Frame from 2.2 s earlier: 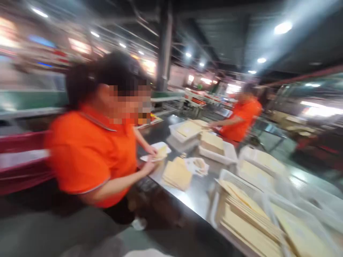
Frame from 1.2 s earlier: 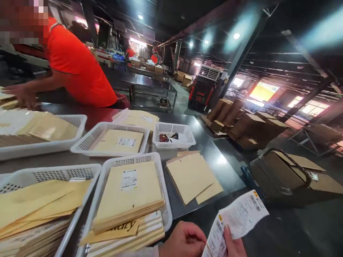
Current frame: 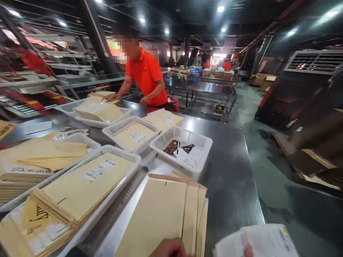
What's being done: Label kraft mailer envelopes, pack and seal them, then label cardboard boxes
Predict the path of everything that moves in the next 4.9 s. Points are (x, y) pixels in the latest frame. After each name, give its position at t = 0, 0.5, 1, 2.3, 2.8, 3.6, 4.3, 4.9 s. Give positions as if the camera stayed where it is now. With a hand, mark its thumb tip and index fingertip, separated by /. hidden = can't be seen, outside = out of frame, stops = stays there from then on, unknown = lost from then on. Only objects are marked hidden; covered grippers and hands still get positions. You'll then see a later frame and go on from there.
white pen with black tip: hidden hidden (211, 171) outside stops

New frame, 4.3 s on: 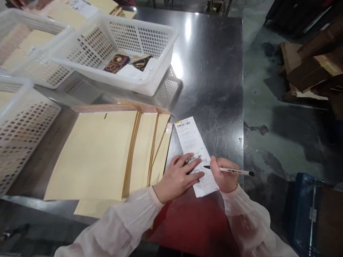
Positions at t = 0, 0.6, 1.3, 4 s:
strip of white shipping labels: (195, 156) (195, 156) (195, 156) (199, 179)
right hand: (213, 157)/(220, 174) (214, 156)/(221, 174) (216, 155)/(223, 173) (189, 182)/(196, 175)

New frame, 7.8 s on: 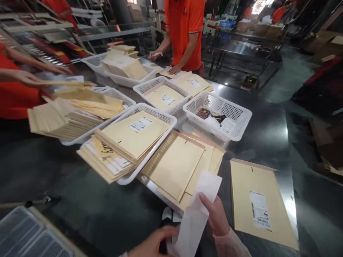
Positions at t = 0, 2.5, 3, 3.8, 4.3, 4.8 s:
strip of white shipping labels: (196, 214) (162, 227) (121, 232) (150, 246) outside outside
kraft mailer envelope: (176, 164) (216, 174) (261, 216) stops
white shipping label: hidden (217, 184) (267, 226) stops
left hand: outside/(182, 233) (157, 213)/(155, 228) (117, 160)/(113, 189) (129, 242)/(148, 196) (163, 239)/(156, 240) outside/(127, 256)
right hand: (198, 192)/(197, 188) (239, 172)/(250, 169) (177, 247)/(162, 219) (151, 243)/(149, 225) (170, 240)/(174, 208) outside

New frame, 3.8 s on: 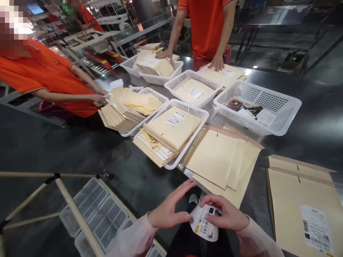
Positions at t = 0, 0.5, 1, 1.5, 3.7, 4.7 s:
strip of white shipping labels: (204, 223) (216, 239) (223, 254) (184, 233) (216, 225) (197, 208)
left hand: (190, 216)/(194, 183) (222, 219)/(214, 218) (202, 250)/(198, 224) (178, 211)/(176, 214) (217, 208)/(213, 206) (207, 202)/(211, 206)
right hand: (205, 220)/(199, 207) (228, 221)/(223, 197) (228, 238)/(228, 240) (185, 229)/(195, 192) (215, 199)/(219, 183) (210, 204)/(211, 208)

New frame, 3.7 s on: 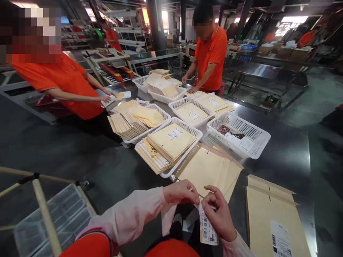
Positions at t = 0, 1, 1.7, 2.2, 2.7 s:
strip of white shipping labels: (199, 218) (185, 210) (172, 206) (184, 203) (199, 200)
kraft mailer envelope: (204, 170) (204, 170) (204, 170) (244, 200) (267, 226)
white shipping label: hidden hidden (197, 174) (247, 214) (274, 238)
left hand: (201, 203)/(199, 204) (194, 205)/(197, 209) (172, 200)/(170, 203) unknown
right hand: (200, 200)/(204, 188) (196, 207)/(196, 210) (205, 169)/(221, 167) (265, 198)/(273, 199) (206, 216)/(202, 205)

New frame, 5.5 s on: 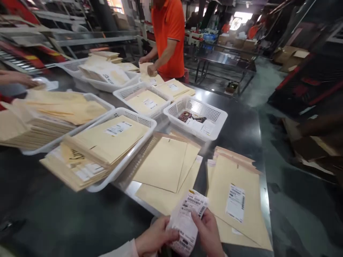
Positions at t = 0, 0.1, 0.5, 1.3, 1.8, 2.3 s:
strip of white shipping labels: (185, 223) (175, 217) (149, 212) (144, 197) (137, 212) (149, 209)
kraft mailer envelope: (162, 164) (162, 164) (162, 164) (162, 164) (168, 155) (209, 186)
white shipping label: (192, 212) (179, 212) (145, 204) (149, 168) (165, 158) (203, 191)
left hand: (178, 228)/(181, 229) (159, 215)/(159, 219) (149, 202)/(151, 207) (136, 220)/(148, 209) (126, 230)/(140, 221) unknown
right hand: (193, 214)/(190, 206) (181, 211)/(180, 206) (146, 205)/(152, 200) (162, 152)/(168, 150) (185, 154)/(192, 153) (158, 191)/(165, 189)

